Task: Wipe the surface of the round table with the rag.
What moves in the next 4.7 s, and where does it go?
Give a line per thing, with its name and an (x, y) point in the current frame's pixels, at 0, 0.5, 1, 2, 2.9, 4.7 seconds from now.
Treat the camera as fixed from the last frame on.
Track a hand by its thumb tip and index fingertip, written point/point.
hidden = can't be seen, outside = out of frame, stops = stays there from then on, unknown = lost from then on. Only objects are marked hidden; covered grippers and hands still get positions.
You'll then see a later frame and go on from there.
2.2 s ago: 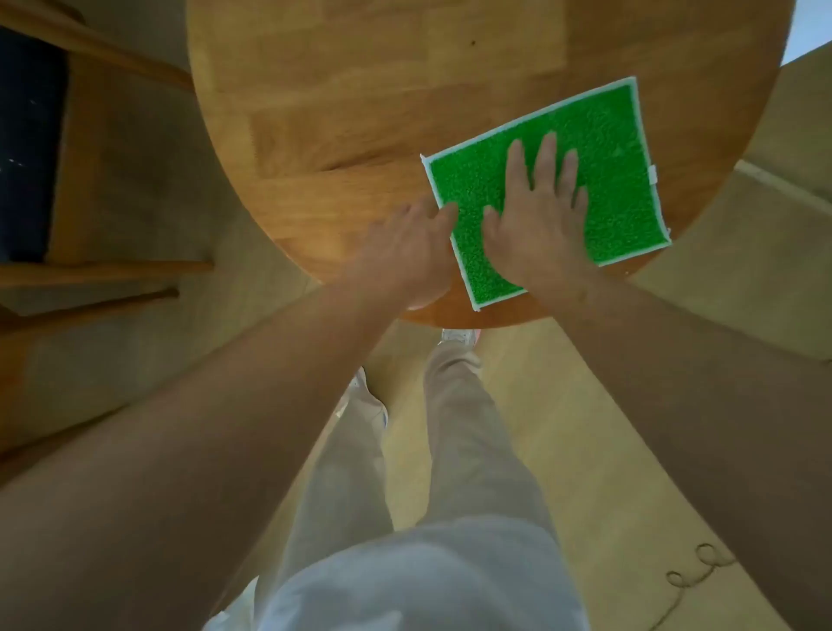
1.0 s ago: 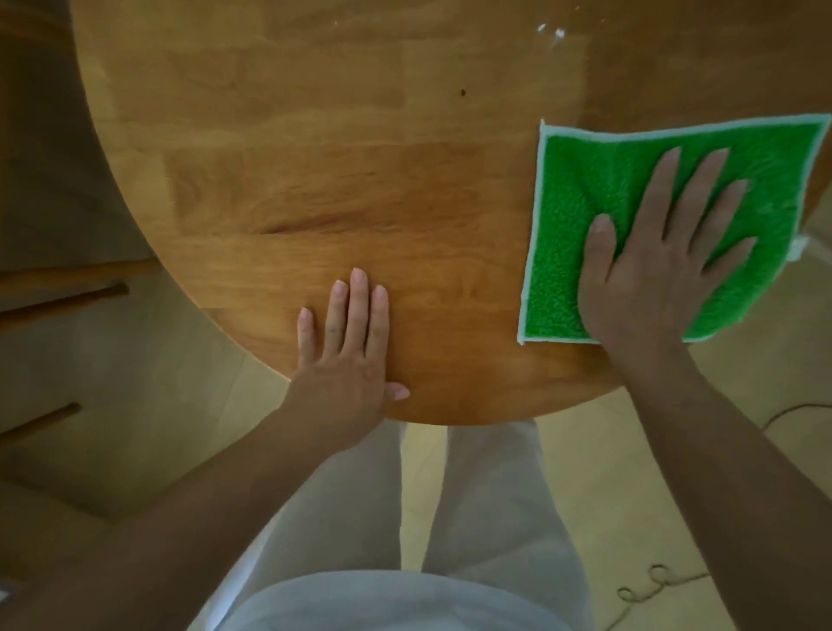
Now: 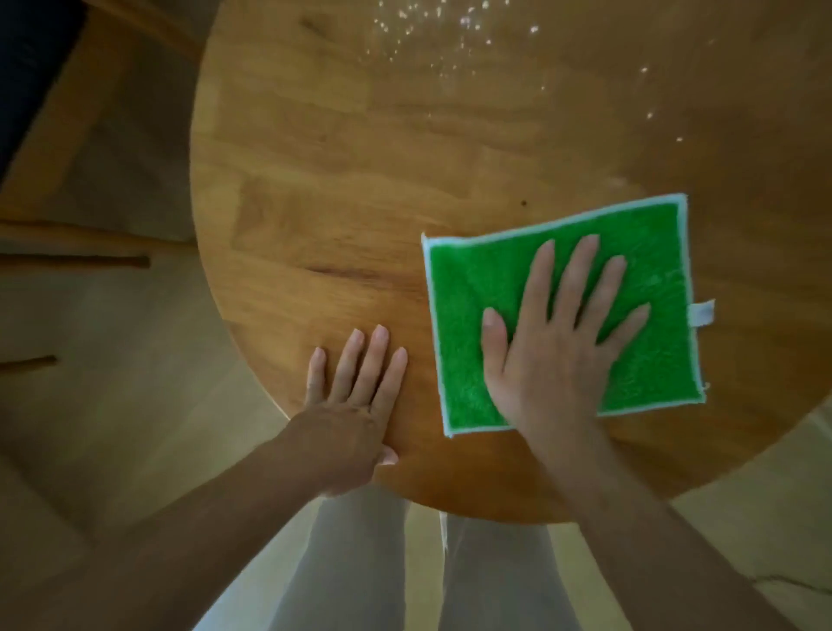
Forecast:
green rag with white trim: (566, 319) (717, 208) (670, 154) outside outside outside
left hand: (404, 454)/(394, 339) (433, 406)/(382, 268) (451, 278)/(378, 230) (464, 279)/(353, 127) (458, 291)/(356, 135) (475, 252)/(399, 131)
right hand: (496, 307)/(554, 250) (656, 162)/(755, 127) (604, 134)/(680, 53) outside outside outside

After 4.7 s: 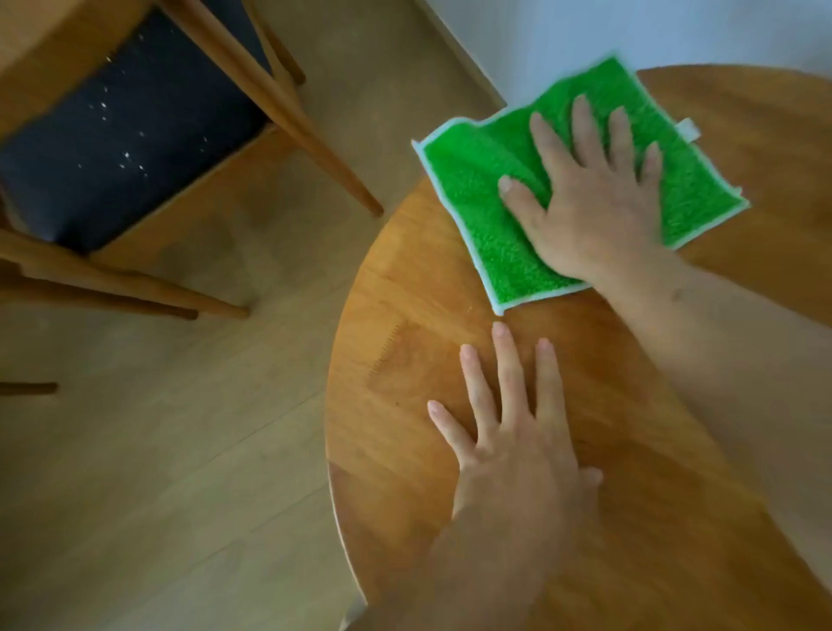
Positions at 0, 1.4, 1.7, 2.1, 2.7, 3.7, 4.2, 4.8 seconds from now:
green rag with white trim: (576, 189) (528, 535) (676, 597) (824, 564) outside outside (544, 546) (646, 399)
left hand: (640, 468)/(591, 331) (526, 470)/(512, 382) (624, 578)/(612, 483) (704, 494)/(743, 456) outside (720, 575)/(717, 527) (535, 483)/(531, 424) (493, 403)/(449, 308)
right hand: (502, 180)/(536, 111) (460, 548)/(497, 459) (614, 595)/(636, 510) (797, 588)/outside outside outside (461, 598)/(467, 491) (556, 377)/(587, 312)

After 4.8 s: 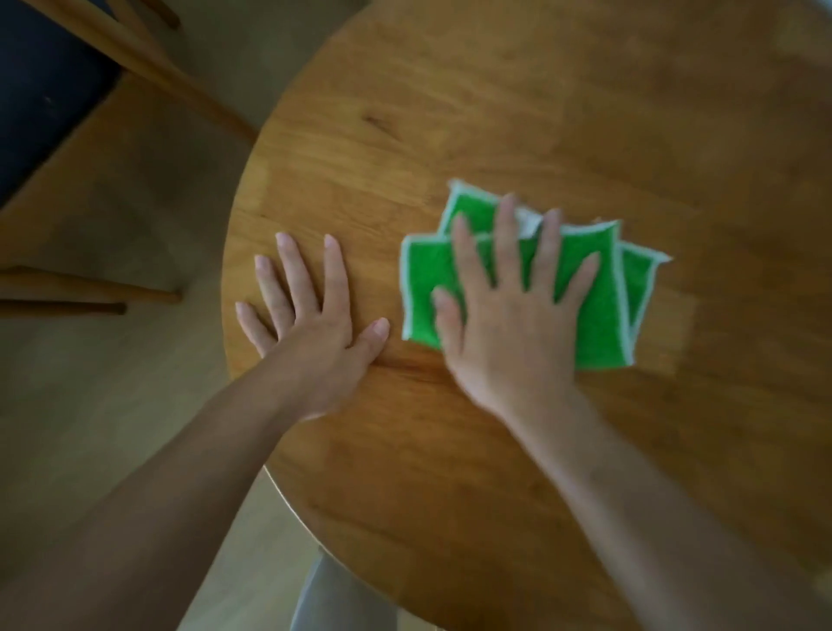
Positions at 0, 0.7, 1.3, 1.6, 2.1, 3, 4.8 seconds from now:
green rag with white trim: (523, 286) (537, 222) (596, 511) (829, 377) (697, 576) (655, 498) (354, 104)
left hand: (389, 319)/(328, 233) (392, 296)/(335, 230) (524, 422)/(511, 337) (618, 434)/(653, 360) (715, 491)/(735, 432) (638, 415)/(634, 344) unknown
right hand: (440, 281)/(464, 215) (461, 205)/(502, 143) (509, 510)/(525, 440) (776, 332)/(831, 289) (607, 539)/(659, 481) (551, 492)/(580, 412) (286, 121)/(279, 48)

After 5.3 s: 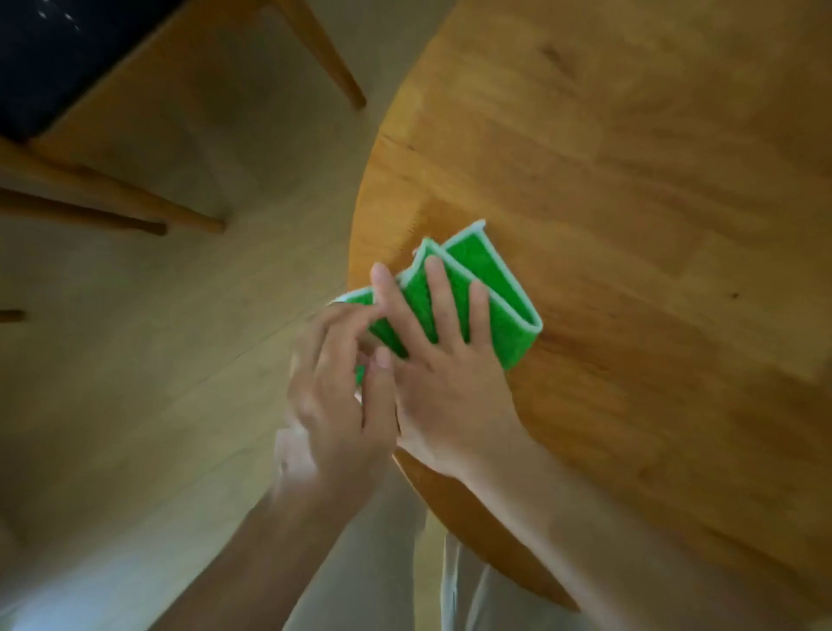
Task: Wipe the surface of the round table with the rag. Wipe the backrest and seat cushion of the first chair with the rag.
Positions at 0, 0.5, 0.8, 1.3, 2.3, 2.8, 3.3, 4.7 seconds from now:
green rag with white trim: (435, 319) (664, 615) (573, 583) (170, 552) outside outside outside outside
left hand: (371, 350)/(376, 310) (542, 597)/(556, 539) (566, 616)/(548, 534) (147, 506)/(121, 527) unknown
right hand: (364, 383)/(353, 301) (603, 611)/(603, 526) (592, 618)/(547, 583) (142, 567)/(203, 536) outside outside outside outside

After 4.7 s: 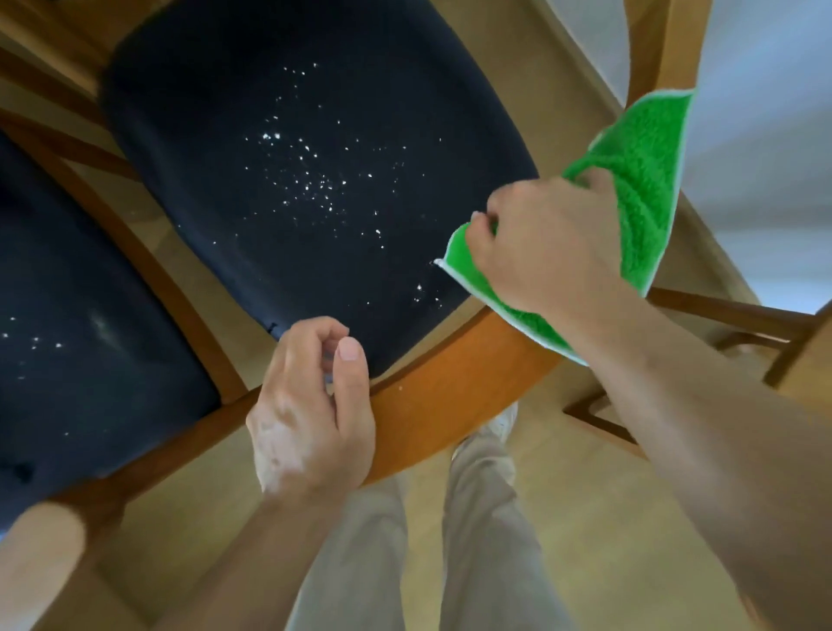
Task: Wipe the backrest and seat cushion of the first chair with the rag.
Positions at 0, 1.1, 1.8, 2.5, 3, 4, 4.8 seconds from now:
green rag with white trim: (588, 234) (562, 267) (487, 387) (653, 72) (645, 74) (404, 161) (352, 106)
left hand: (331, 337)/(346, 335) (339, 341)/(360, 353) (380, 349)/(377, 390) (386, 354)/(384, 395) (387, 353)/(385, 396) (344, 194)/(350, 194) (203, 159)/(133, 176)
right hand: (487, 199)/(513, 240) (486, 279)/(499, 237) (491, 348)/(585, 312) (630, 14)/outside (621, 23)/outside (361, 147)/(387, 130) (306, 128)/(297, 76)

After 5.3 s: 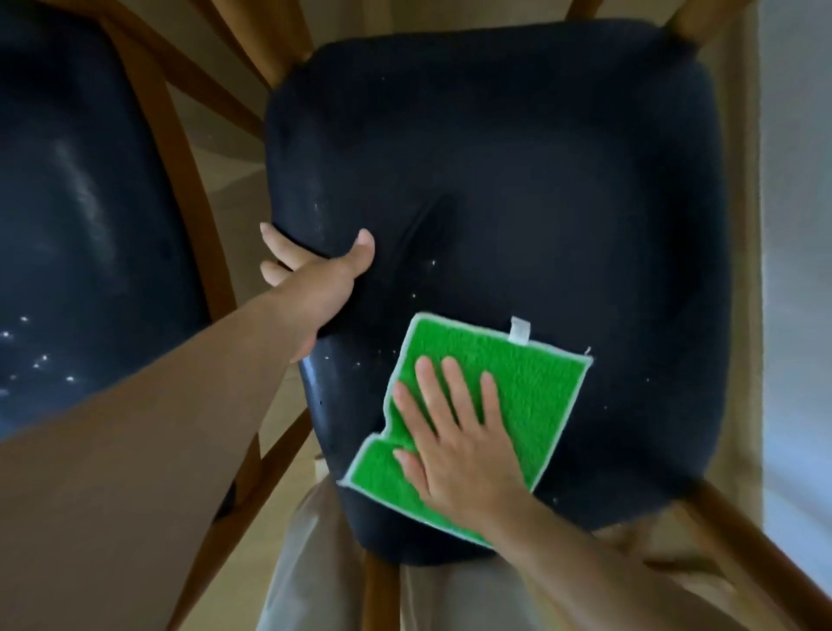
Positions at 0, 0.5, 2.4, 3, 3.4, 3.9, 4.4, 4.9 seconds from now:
green rag with white trim: (471, 429) (567, 142) (490, 461) (655, 366) (475, 489) (581, 470) (488, 446) (537, 384)
left hand: (366, 222)/(259, 226) (362, 227)/(258, 225) (349, 217)/(293, 227) (487, 334)/(407, 196) (474, 345)/(396, 271) (477, 344)/(401, 267) (484, 343)/(405, 283) (463, 308)/(407, 207)
right hand: (400, 442)/(399, 375) (515, 85)/(576, 40) (469, 415)/(549, 411) (699, 321)/(749, 312) (475, 448)/(540, 466) (633, 485)/(651, 520) (452, 406)/(517, 384) (458, 375)/(502, 319)

